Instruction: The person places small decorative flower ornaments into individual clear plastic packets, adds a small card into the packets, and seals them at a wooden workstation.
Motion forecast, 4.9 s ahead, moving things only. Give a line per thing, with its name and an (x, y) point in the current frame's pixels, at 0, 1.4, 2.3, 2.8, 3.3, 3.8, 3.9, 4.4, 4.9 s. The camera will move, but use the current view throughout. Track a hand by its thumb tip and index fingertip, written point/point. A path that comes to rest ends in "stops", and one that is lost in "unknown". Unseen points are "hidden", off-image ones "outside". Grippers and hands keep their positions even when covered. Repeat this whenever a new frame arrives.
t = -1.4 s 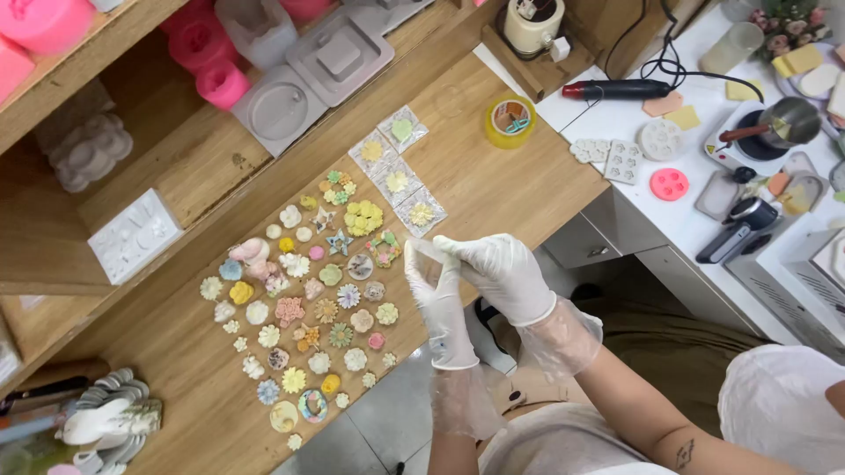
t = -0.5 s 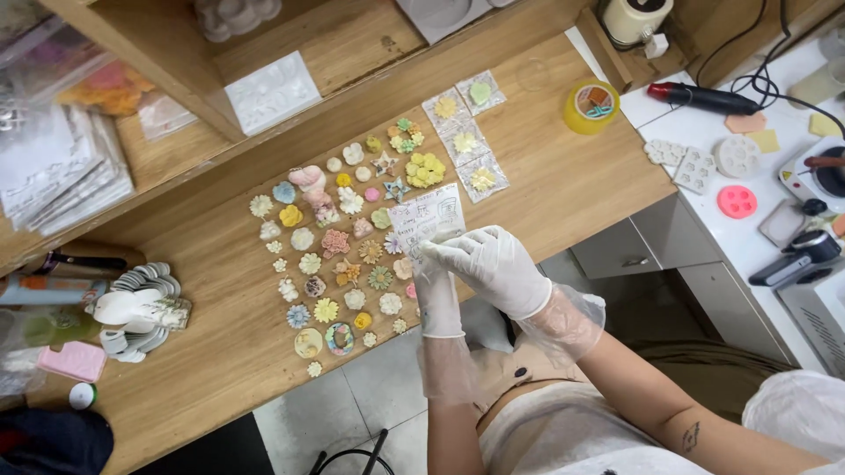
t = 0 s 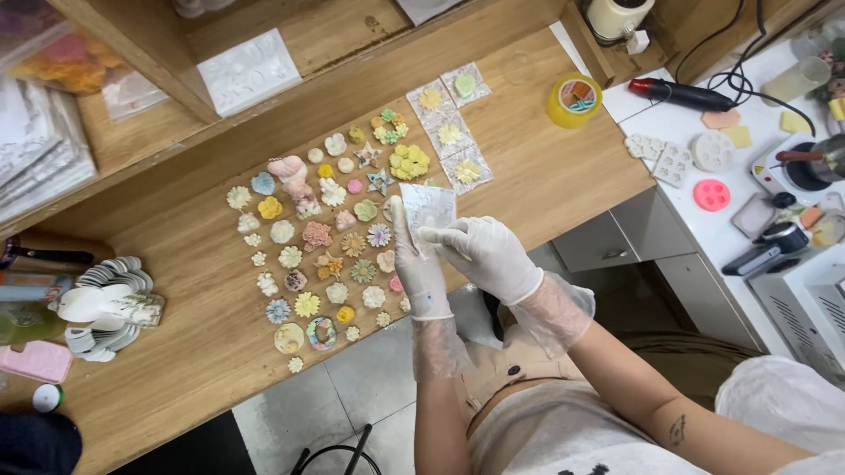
clear packet with printed white backing: (429, 214) (432, 235) (371, 304) (294, 399) (285, 427) (330, 469) (332, 470) (301, 452) (276, 349)
yellow daisy ornament: (308, 305) (308, 305) (308, 305) (308, 305) (308, 305) (308, 305) (308, 305) (283, 287) (373, 302)
left hand: (422, 226)/(397, 201) (424, 262)/(387, 248) (334, 297)/(345, 282) (245, 414)/(268, 381) (239, 450)/(260, 411) outside/(304, 432) outside/(304, 434) (262, 467)/(282, 424) (231, 361)/(247, 327)
right hand: (444, 253)/(425, 236) (445, 235)/(440, 222) (423, 269)/(414, 254) (433, 297)/(426, 286) (379, 296)/(367, 281) (317, 271)/(299, 271) (319, 271)/(300, 268) (308, 292)/(289, 276) (381, 303)/(372, 294)

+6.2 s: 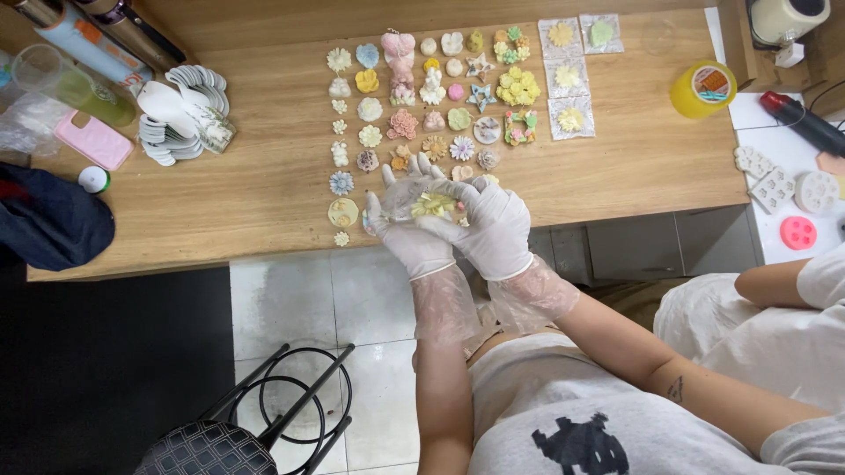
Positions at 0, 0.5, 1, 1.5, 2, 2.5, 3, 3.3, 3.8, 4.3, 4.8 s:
clear packet with printed white backing: (416, 201) (417, 198) (417, 201) (420, 208) (430, 199) (432, 202) (431, 208) (428, 205) (446, 230) (460, 234) (476, 249)
yellow daisy ornament: (434, 207) (436, 207) (424, 209) (428, 222) (435, 205) (428, 208) (420, 203) (419, 199) (439, 230) hidden hidden
left hand: (367, 197)/(385, 164) (372, 203)/(387, 168) (373, 203)/(385, 166) (374, 201)/(382, 165) (389, 193)/(400, 157) (389, 195)/(399, 161) (401, 192)/(393, 154) (399, 196)/(397, 149) (397, 224)/(413, 179) (426, 232)/(425, 213) (427, 230)/(426, 197)
right hand: (421, 221)/(442, 189) (427, 219)/(442, 188) (431, 234)/(438, 193) (451, 238)/(443, 218) (454, 220)/(451, 203) (453, 229)/(449, 215) (478, 232)/(485, 222) (474, 223)/(508, 190) (483, 234)/(476, 221) (469, 214)/(464, 190) (485, 204)/(479, 198)

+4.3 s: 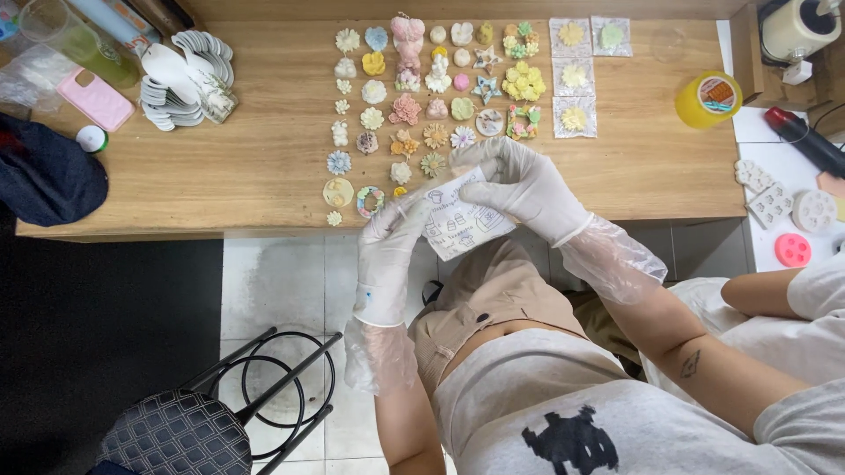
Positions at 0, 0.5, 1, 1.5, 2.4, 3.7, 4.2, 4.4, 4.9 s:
clear packet with printed white backing: (458, 215) (473, 229) (467, 219) (452, 179) (441, 166) (526, 219) (559, 176) (549, 171) (565, 148)
yellow daisy ornament: hidden hidden hidden hidden (449, 165) (524, 217) (556, 176) (547, 171) (562, 149)
left hand: (424, 210)/(424, 192) (425, 207)/(426, 174) (428, 205)/(439, 185) (444, 190)/(428, 147) (423, 181)/(431, 171) (505, 195)/(509, 196) (507, 190)/(501, 200) (512, 187)/(503, 199) (513, 197)/(499, 206)
right hand: (468, 193)/(465, 169) (485, 186)/(479, 180) (490, 179)/(483, 175) (468, 192)/(464, 176) (439, 212)/(434, 188) (538, 195)/(529, 191) (576, 172)/(569, 171) (563, 165)/(559, 167) (557, 179)/(557, 147)

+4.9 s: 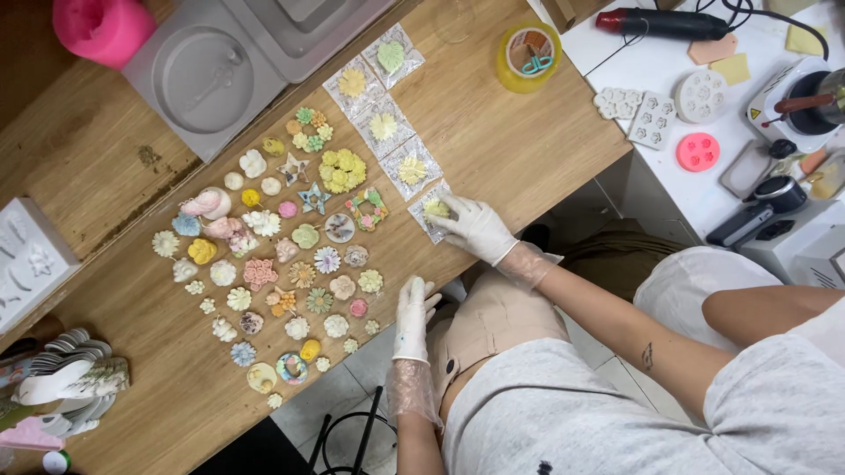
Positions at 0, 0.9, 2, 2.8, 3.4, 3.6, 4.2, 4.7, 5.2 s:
clear packet with printed white backing: (434, 212) (438, 200) (457, 173) stops
yellow daisy ornament: (434, 210) (438, 198) (454, 170) stops
left hand: (417, 280)/(416, 276) (411, 286)/(410, 281) (381, 295)/(382, 285) (182, 453)/(159, 436) outside outside outside outside outside
right hand: (448, 241)/(426, 216) (449, 224)/(433, 203) (422, 205)/(402, 190) (265, 383)/(235, 374) outside outside outside outside outside

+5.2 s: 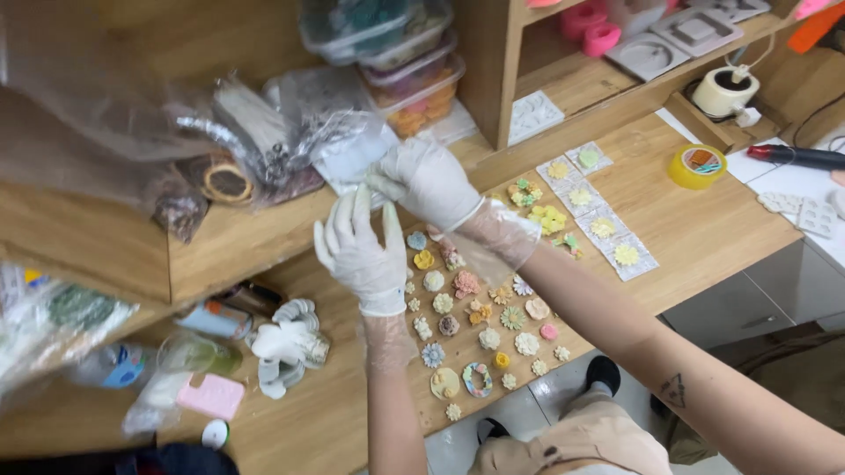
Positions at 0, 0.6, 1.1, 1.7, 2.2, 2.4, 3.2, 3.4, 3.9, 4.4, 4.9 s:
clear packet with printed white backing: (357, 158) (566, 226) (737, 286) (827, 388) (810, 391) (778, 385) (780, 360) (785, 363) (754, 355) (721, 373) (682, 388)
left hand: (390, 206)/(363, 189) (472, 263)/(413, 230) (732, 296)/(725, 275) (808, 386)/(791, 375) (761, 398)/(752, 382) (734, 385)/(720, 365) (822, 386)/(746, 343) (807, 382)/(729, 345) (736, 376)/(685, 347) (665, 381)/(621, 349) (623, 381)/(601, 340)
right hand: (372, 182)/(381, 173) (626, 218)/(617, 220) (808, 305)/(789, 291) outside outside/(825, 335) outside/(812, 338) (819, 371)/(792, 334) (832, 385)/(808, 358) (811, 395)/(799, 369) (795, 418)/(783, 404) (733, 403)/(725, 389)

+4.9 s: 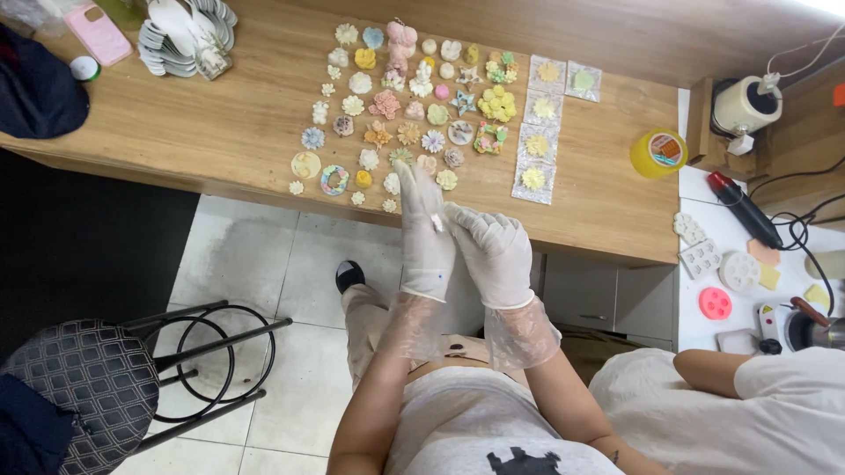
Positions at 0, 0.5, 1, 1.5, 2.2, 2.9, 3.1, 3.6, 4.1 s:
clear packet with printed white backing: (433, 206) (396, 203) (353, 163) (347, 188) (341, 160) (331, 173) (329, 169) (316, 168) (195, 220)
left hand: (396, 179)/(420, 159) (368, 186)/(357, 157) (347, 172)/(324, 143) (320, 170)/(344, 169) (333, 180)/(319, 172) (305, 161)/(344, 164) (310, 155)/(340, 157) (295, 157)/(322, 163) (158, 209)/(190, 205)
right hand: (452, 227)/(451, 211) (421, 228)/(410, 210) (366, 190)/(370, 181) (358, 183)/(360, 175) (356, 165)/(357, 162) (338, 172)/(335, 159) (335, 170)/(333, 156) (330, 177)/(338, 144) (335, 160)/(338, 123)

